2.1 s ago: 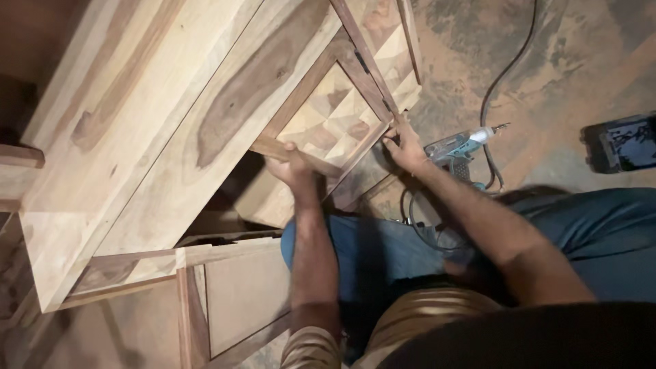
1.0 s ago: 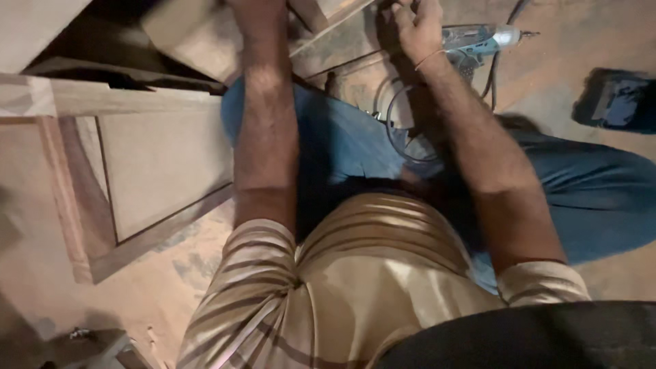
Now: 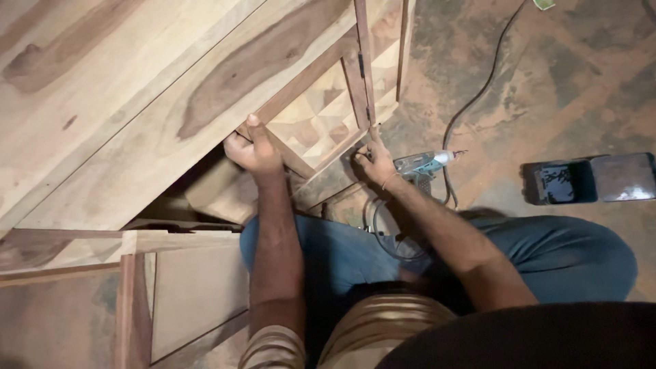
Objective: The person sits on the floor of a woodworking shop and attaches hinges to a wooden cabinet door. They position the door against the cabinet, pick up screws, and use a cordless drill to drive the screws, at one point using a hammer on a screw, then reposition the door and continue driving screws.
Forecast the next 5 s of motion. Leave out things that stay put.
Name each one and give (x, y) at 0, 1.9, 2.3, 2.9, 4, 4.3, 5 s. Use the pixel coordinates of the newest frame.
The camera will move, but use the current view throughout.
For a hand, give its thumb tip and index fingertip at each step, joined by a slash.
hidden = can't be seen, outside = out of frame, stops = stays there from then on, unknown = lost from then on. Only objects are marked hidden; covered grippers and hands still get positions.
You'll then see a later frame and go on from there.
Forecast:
patterned wooden cabinet door: (311, 113) hidden (311, 129) (308, 124) (306, 125) (308, 115) (325, 114)

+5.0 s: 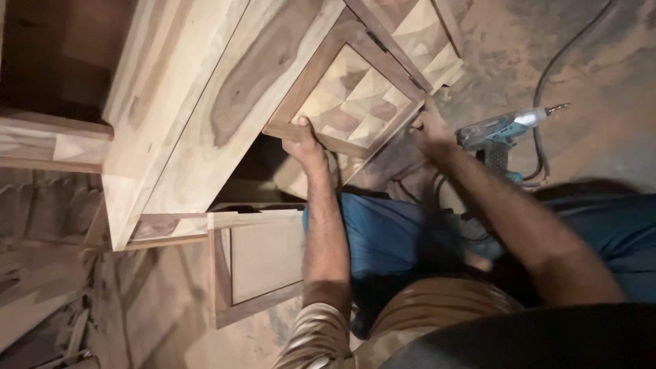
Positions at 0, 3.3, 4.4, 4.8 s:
right hand: (407, 123)/(412, 119) (429, 162)/(434, 155) outside (647, 223)/(653, 221)

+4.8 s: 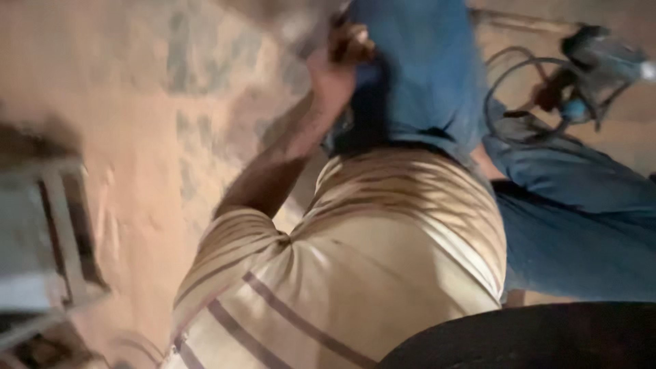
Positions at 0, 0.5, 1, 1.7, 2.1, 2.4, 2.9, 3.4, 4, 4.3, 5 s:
teal and silver power drill: (603, 59) (603, 59) (603, 59) (603, 59) (603, 59) (603, 59) (603, 59) (598, 35) (615, 29) outside outside
green-bladed chisel with wooden handle: hidden (354, 54) (394, 0) outside outside outside outside outside outside outside outside
left hand: (340, 34)/(361, 33) (292, 89)/(295, 102) (363, 42)/(348, 23) outside outside outside outside outside outside outside outside
right hand: (597, 219)/(599, 220) outside outside outside outside outside outside (596, 48)/(618, 45) (570, 36)/(642, 25) (649, 7)/outside outside

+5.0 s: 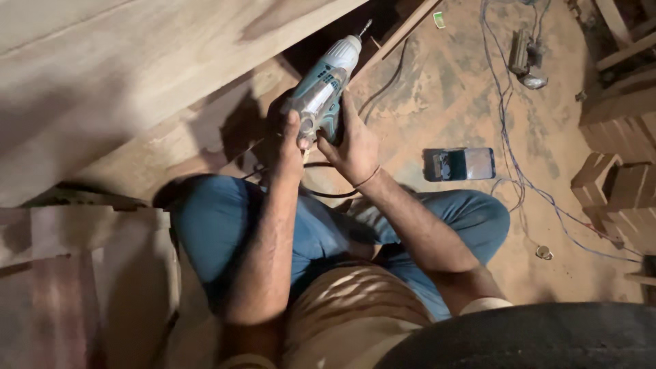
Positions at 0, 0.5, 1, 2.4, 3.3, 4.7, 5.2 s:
teal and silver power drill: (322, 90) (324, 85) (325, 84) (322, 76) (323, 70) stops
green-bladed chisel with wooden handle: (306, 152) (307, 141) (309, 140) (304, 147) (305, 136) (303, 146) (306, 144)
left hand: (291, 114)/(296, 98) (292, 102)/(299, 90) (291, 105)/(299, 96) (293, 90)/(303, 102) (290, 80)/(300, 78) (294, 79)/(299, 76) (296, 84)/(300, 79)
right hand: (321, 136)/(351, 87) (322, 129)/(353, 81) (322, 130)/(353, 82) (314, 124)/(351, 77) (311, 118)/(346, 75) (309, 119)/(344, 78) (313, 123)/(352, 75)

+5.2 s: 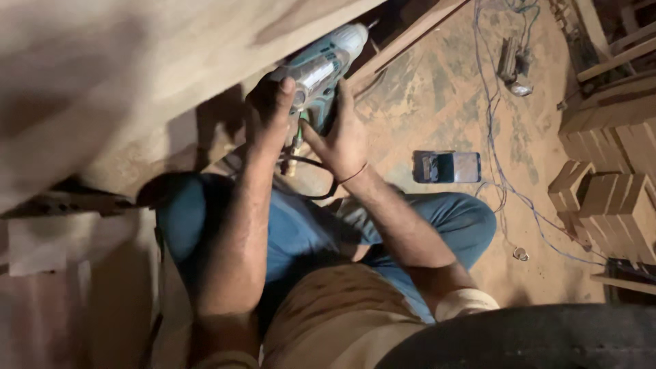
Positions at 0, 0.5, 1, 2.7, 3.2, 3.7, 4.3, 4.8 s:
patterned wooden cabinet door: (410, 26) (410, 26) (410, 26) hidden hidden (357, 78) (357, 53) (357, 53)
teal and silver power drill: (321, 72) (284, 100) (353, 150) (360, 133) stops
green-bladed chisel with wooden handle: (296, 146) (299, 130) (302, 118) (320, 132) (320, 130) (333, 126) (335, 124) (345, 142)
left hand: (289, 85)/(293, 79) (198, 76)/(211, 73) (319, 120)/(303, 123) (330, 131)/(322, 134) (332, 129)/(321, 129) (349, 118)/(336, 115) (353, 118)/(340, 126) (350, 88)/(330, 70)
right hand: (304, 123)/(345, 78) (280, 149)/(315, 99) (351, 175)/(364, 145) unknown

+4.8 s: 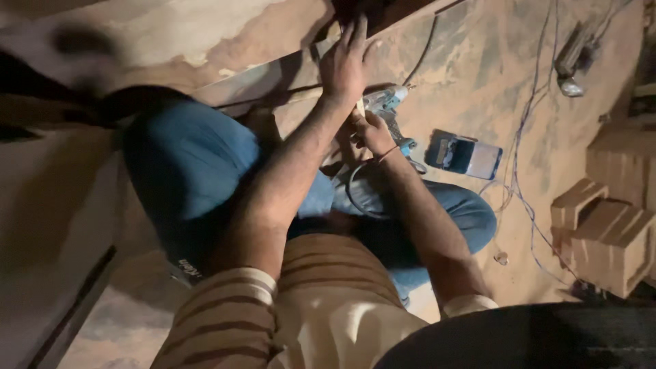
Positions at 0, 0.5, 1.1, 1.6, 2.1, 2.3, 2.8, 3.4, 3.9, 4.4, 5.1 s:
patterned wooden cabinet door: (405, 12) (405, 12) (405, 12) (405, 12) (405, 12) (405, 12) (405, 12) (405, 12) (405, 12) (405, 12) (377, 20)
green-bladed chisel with wooden handle: (358, 103) (363, 100) (356, 104) (362, 93) (365, 92) (367, 91) (368, 91) (368, 92) (360, 101) (365, 97) (355, 56)
left hand: (382, 39)/(364, 7) (382, 29)/outside (375, 24)/(365, 3) (375, 23)/(368, 6) (379, 27)/(369, 4) (385, 34)/(370, 4) (385, 29)/(368, 2) (381, 28)/(367, 4) (377, 34)/(366, 8) (380, 32)/(368, 6) (410, 53)/(372, 10)
right hand: (352, 107)/(347, 119) (352, 109)/(353, 120) (345, 112)/(352, 117) (351, 108)/(364, 114) (357, 108)/(366, 115) (359, 106)/(364, 113) (360, 105)/(367, 114) (361, 106)/(369, 111) (351, 103)/(364, 108) (357, 101)/(368, 103) (346, 108)/(355, 94)

